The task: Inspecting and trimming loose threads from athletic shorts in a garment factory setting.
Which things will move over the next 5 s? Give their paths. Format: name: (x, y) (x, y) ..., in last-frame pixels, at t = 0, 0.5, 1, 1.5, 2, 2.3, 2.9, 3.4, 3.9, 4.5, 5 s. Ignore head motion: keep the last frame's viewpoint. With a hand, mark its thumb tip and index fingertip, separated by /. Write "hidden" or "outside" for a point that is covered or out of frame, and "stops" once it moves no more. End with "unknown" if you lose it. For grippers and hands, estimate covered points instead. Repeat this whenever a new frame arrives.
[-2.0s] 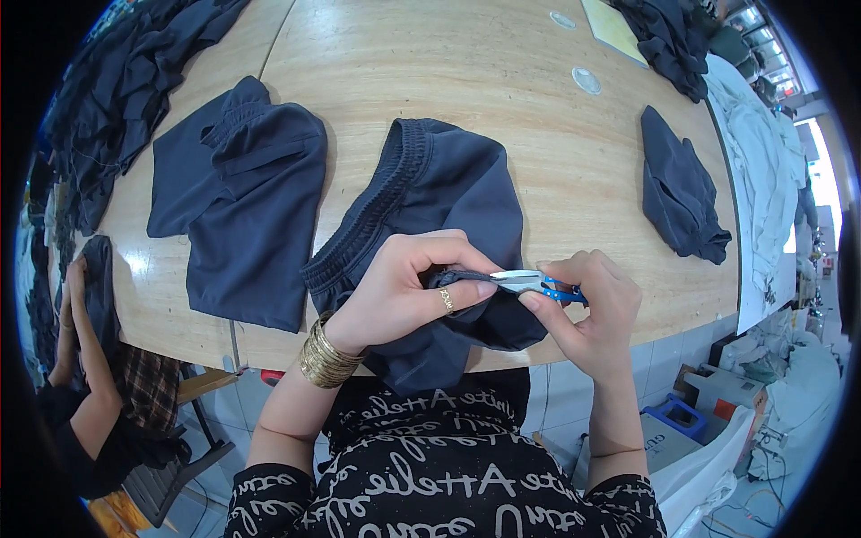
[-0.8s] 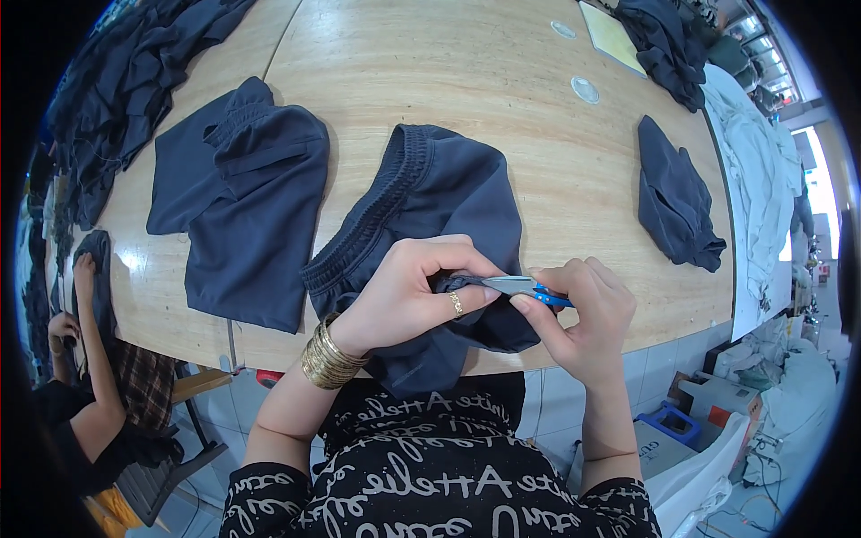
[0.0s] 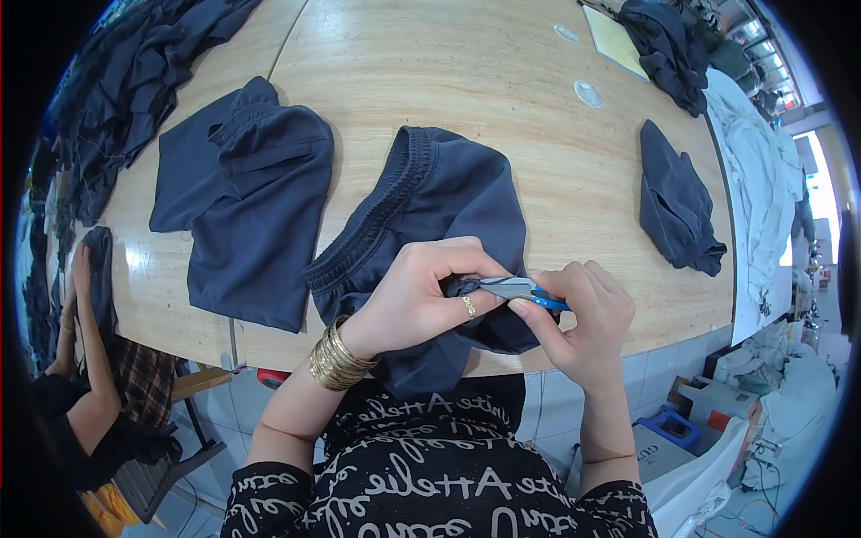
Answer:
left hand: (493, 297)/(506, 285) (499, 299)/(505, 285) (492, 303)/(507, 285) (485, 310)/(495, 260) (479, 293)/(485, 276) (482, 291)/(487, 276) (484, 283)/(490, 272) (486, 285)/(489, 273) (485, 290)/(486, 274) (488, 293)/(491, 278) (488, 298)/(492, 283)

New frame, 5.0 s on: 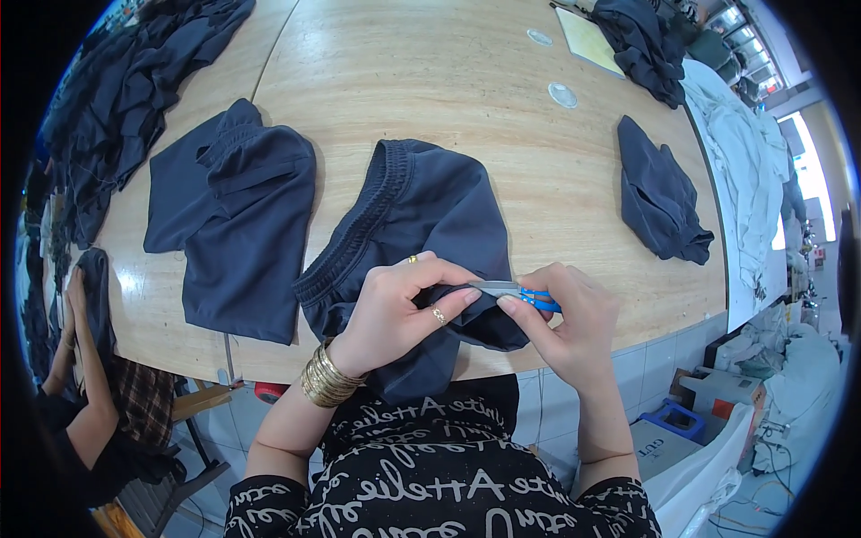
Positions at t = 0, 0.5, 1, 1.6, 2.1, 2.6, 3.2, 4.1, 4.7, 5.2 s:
dark gray athletic shorts: (417, 239) (445, 235) (460, 299) (462, 294) (432, 222) (424, 229) stops
blue-handled thread snips: (518, 292) (494, 288) (493, 257) (510, 263) (534, 280) (520, 294) (517, 290) stops
left hand: (470, 299)/(473, 283) (456, 300)/(464, 272) (450, 304)/(439, 291) (421, 244)/(436, 224) (456, 253)/(465, 258) (453, 264)/(466, 262) (460, 266)/(476, 260) (460, 267)/(470, 262) (460, 265)/(479, 253) (461, 264)/(481, 252)
right hand: (507, 299)/(530, 289) (475, 311)/(487, 268) (492, 268)/(497, 244) (498, 270)/(512, 242) (512, 288)/(533, 265) (497, 301)/(518, 285) (496, 298)/(519, 282) (501, 294)/(523, 279) (498, 294)/(518, 278) (499, 292)/(517, 274)

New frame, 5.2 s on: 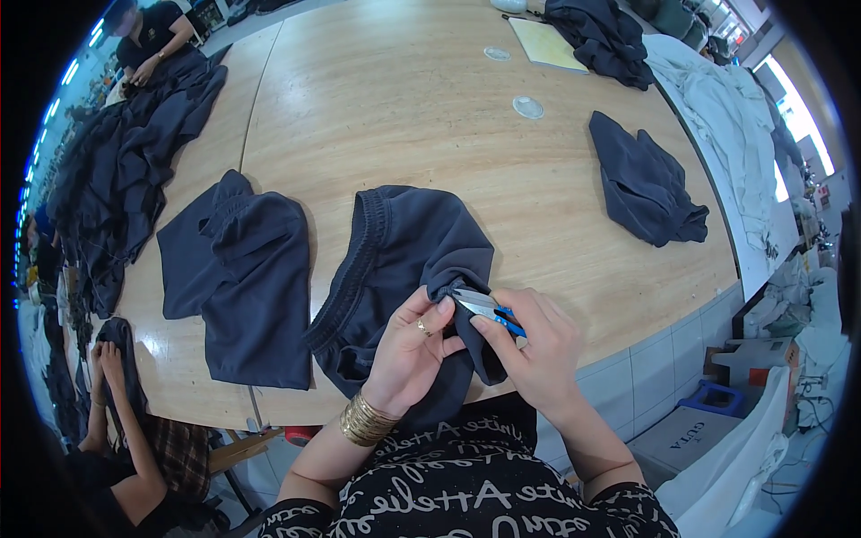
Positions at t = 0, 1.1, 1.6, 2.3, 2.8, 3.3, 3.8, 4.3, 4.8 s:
dark gray athletic shorts: (406, 274) (404, 275) (419, 306) (430, 311) (444, 304) (461, 334) (348, 268) (361, 294) (353, 311)
blue-handled thread snips: (492, 311) (513, 300) (560, 311) (532, 274) (611, 244) (448, 196) (593, 105) (488, 154) (568, 143)
left hand: (442, 299)/(459, 285) (443, 304)/(459, 289) (358, 318)/(373, 318) (358, 224)/(356, 226) (347, 255)/(339, 245) (410, 244)/(406, 235) (238, 145)/(218, 122) (322, 284)/(314, 222) (247, 322)/(268, 302)
right hand: (480, 319)/(495, 299) (489, 313)/(504, 288) (553, 317)/(542, 300) (514, 276)/(512, 262) (584, 231)/(577, 229) (427, 230)/(421, 197) (544, 177)/(511, 105) (442, 197)/(480, 185) (522, 185)/(526, 181)

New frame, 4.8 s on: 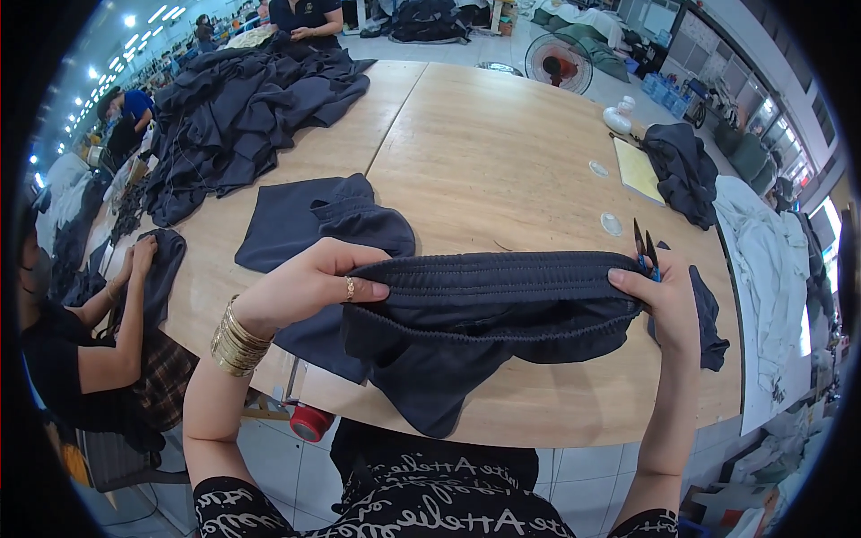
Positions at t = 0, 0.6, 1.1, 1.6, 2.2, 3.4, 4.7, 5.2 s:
dark gray athletic shorts: (478, 320) (489, 348) (487, 337) (487, 331) (486, 326) (485, 384) (466, 325) (473, 311)
blue-handled thread snips: (647, 257) (578, 313) (540, 341) (552, 350) (530, 355) (544, 358) (449, 331) (451, 334)
left hand: (388, 293)/(408, 287) (466, 315)/(468, 310) (479, 343)/(480, 347) (482, 341)/(488, 345) (486, 339)/(485, 343) (506, 348)/(503, 343) (427, 335)/(428, 333) (429, 341)/(428, 339)
right hand: (612, 276)/(614, 274) (556, 320)/(562, 314) (506, 354)/(509, 349) (531, 357)/(542, 345) (513, 366)/(532, 346) (520, 360)/(526, 357) (437, 335)/(442, 333) (434, 337)/(442, 336)

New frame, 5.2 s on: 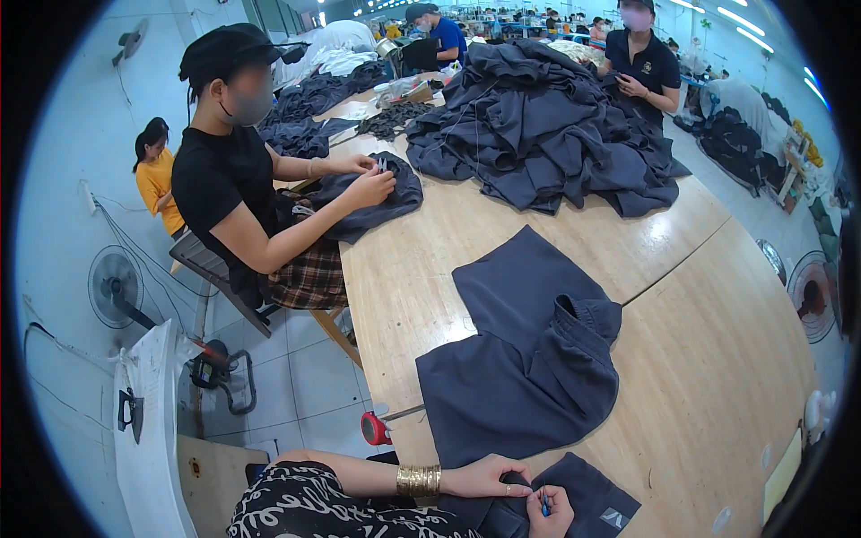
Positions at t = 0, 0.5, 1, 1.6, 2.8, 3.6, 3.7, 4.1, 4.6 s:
dark gray athletic shorts: (576, 504) (579, 503) (581, 500) (581, 499) (523, 532) outside (535, 537) (532, 527) (526, 530)
blue-handled thread snips: (543, 502) (546, 506) (548, 507) (549, 507) (605, 529) outside outside outside outside
left hand: (526, 493)/(527, 486) (527, 493)/(528, 486) (528, 493)/(529, 488) (529, 494)/(529, 487) (574, 526)/(579, 510) (548, 519)/(548, 518) (544, 521)/(544, 520) (545, 510)/(546, 508) (542, 514)/(541, 513)
right hand: (532, 492)/(537, 495) (533, 493)/(537, 498) (534, 494)/(537, 497) (534, 494)/(538, 497) (587, 524)/(590, 520) outside outside outside outside

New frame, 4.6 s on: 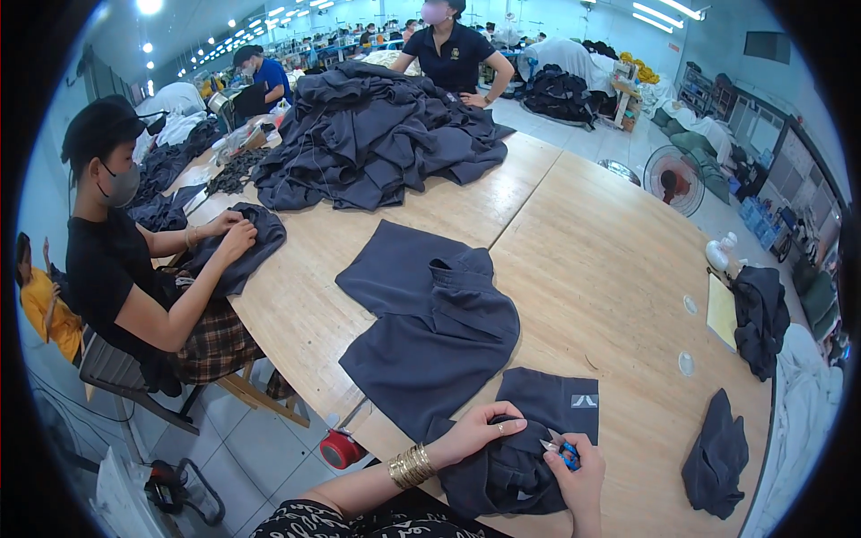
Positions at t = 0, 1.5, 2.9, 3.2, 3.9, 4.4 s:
dark gray athletic shorts: (522, 448) (537, 431) (544, 432) stops

